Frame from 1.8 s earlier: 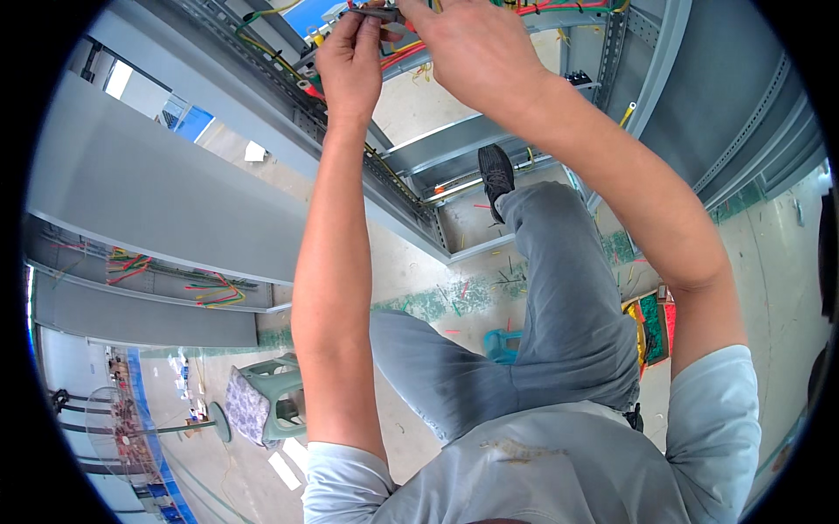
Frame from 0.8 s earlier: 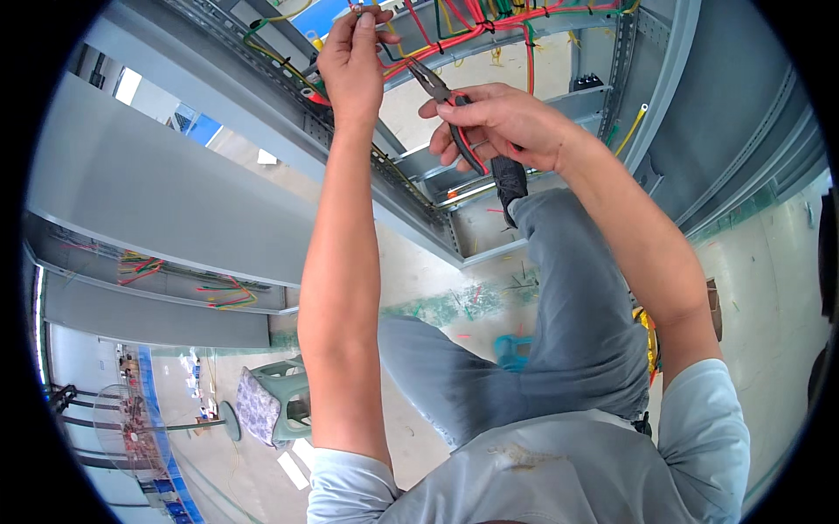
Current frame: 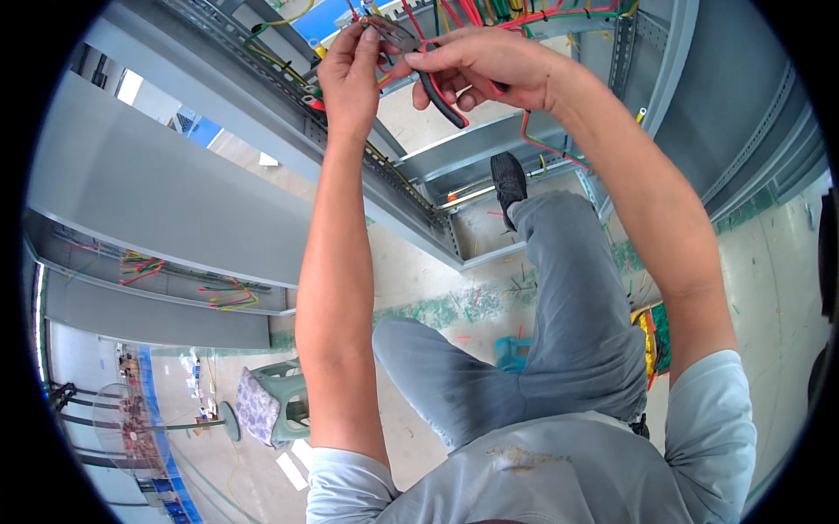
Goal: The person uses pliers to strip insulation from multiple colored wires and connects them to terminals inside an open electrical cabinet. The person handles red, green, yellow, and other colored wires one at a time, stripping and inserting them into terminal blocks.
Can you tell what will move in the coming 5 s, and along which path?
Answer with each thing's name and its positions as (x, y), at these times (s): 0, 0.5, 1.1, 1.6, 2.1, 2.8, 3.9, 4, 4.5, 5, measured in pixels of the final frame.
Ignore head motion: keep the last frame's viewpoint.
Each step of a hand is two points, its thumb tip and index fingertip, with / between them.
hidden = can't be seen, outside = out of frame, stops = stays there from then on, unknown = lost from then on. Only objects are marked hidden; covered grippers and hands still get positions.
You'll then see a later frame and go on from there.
red and black needle-nose pliers: (422, 60) (434, 58) (401, 77) (403, 73) (406, 70) (422, 36) (385, 85) (388, 71) (418, 12) outside
thin red wire: (353, 10) (353, 10) (353, 47) (350, 55) (349, 53) (354, 51) (350, 57) (350, 57) (355, 28) (361, 1)
thin dark green wire: (385, 55) (378, 39) stops
left hand: (371, 29)/(384, 23) (367, 44)/(352, 29) (365, 44)/(375, 33) (367, 47)/(377, 33) (366, 51)/(377, 36) (389, 44)/(389, 27) (362, 58)/(371, 40) (371, 54)/(378, 33) (386, 20)/(392, 7) (383, 7)/outside
right hand: (406, 59)/(405, 80) (429, 71)/(425, 79) (393, 81)/(387, 101) (394, 73)/(386, 94) (400, 69)/(391, 94) (434, 46)/(443, 36) (381, 114)/(398, 119) (381, 98)/(395, 109) (448, 24)/outside outside

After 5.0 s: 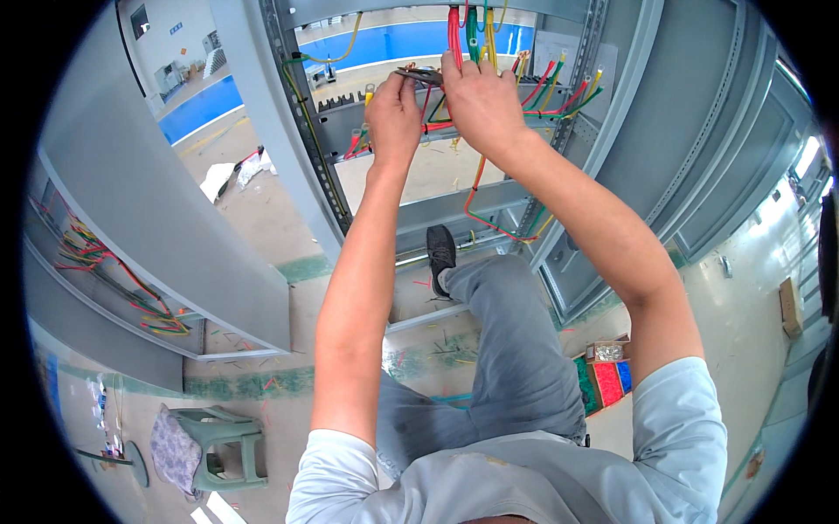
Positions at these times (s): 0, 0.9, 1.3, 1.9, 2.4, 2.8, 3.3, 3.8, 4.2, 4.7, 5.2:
red and black needle-nose pliers: (434, 79) (404, 135) (416, 119) (410, 105) (396, 98) (403, 112) (446, 241) (428, 193) (409, 138) (416, 124) (414, 127)
thin red wire: (408, 71) (377, 107) (381, 90) (378, 93) (374, 89) (374, 99) (380, 108) (373, 108) (373, 103) (372, 98) (376, 93)
left hand: (407, 79)/(409, 72) (380, 111)/(389, 101) (384, 94)/(392, 85) (383, 93)/(390, 80) (379, 97)/(384, 83) (376, 99)/(380, 87) (371, 83)/(379, 79) (363, 95)/(369, 93) (371, 101)/(378, 98) (376, 102)/(380, 93) (380, 98)/(382, 87)
right hand: (462, 90)/(455, 54) (399, 138)/(393, 155) (413, 135)/(427, 134) (428, 129)/(434, 116) (413, 112)/(417, 110) (385, 134)/(389, 138) (431, 237)/(433, 244) (419, 204)/(416, 221) (401, 134)/(382, 159) (406, 119)/(404, 147) (402, 118)/(394, 143)

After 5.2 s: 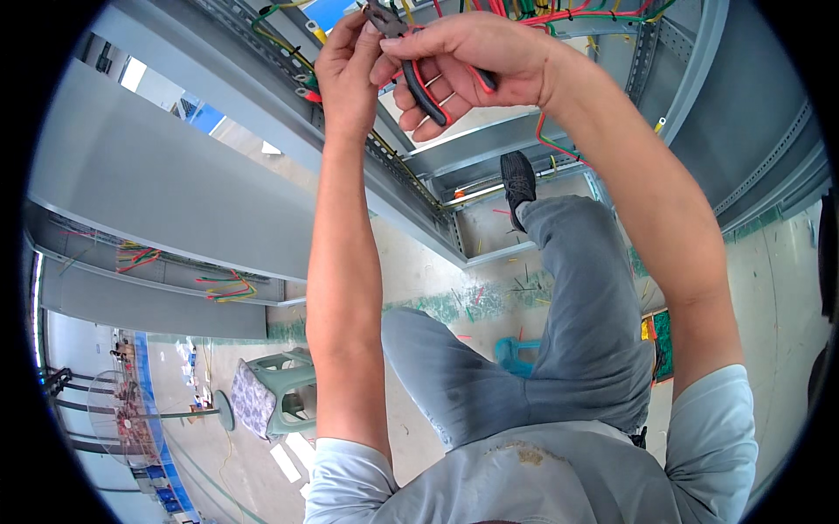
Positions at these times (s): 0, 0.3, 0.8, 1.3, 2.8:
red and black needle-nose pliers: (412, 54) (412, 59) (441, 60) (411, 22) (416, 34)
thin red wire: (368, 21) (365, 22) (378, 41) (378, 31) (375, 28)
left hand: (373, 25)/(377, 11) (367, 27)/(375, 17) (356, 19)/(365, 8) (365, 21)/(373, 6) (377, 30)/(388, 14)
right hand: (388, 46)/(388, 83) (390, 50)/(390, 87) (430, 83)/(436, 88) (447, 56)/(444, 52) (438, 58)/(443, 52)

